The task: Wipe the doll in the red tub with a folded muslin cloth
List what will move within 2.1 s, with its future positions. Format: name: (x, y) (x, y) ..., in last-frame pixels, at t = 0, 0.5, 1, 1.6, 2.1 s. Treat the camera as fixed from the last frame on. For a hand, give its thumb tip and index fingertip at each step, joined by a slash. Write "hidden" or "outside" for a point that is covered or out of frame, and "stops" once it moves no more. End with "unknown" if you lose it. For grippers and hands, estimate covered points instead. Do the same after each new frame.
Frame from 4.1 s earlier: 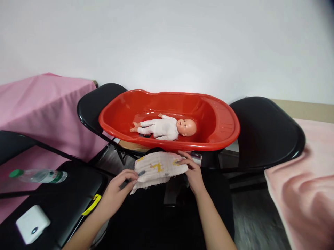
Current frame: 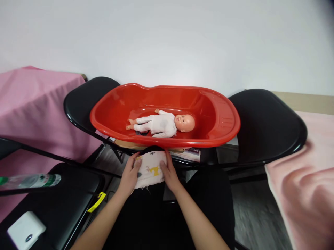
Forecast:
white patterned muslin cloth: (150, 169) (152, 170) (176, 164) (180, 162) (177, 165)
left hand: (140, 158)/(140, 153) (135, 159)/(131, 162) unknown
right hand: (161, 162)/(164, 149) (172, 160)/(171, 157) (187, 155)/(178, 153) (192, 155)/(181, 152) (183, 158)/(174, 152)

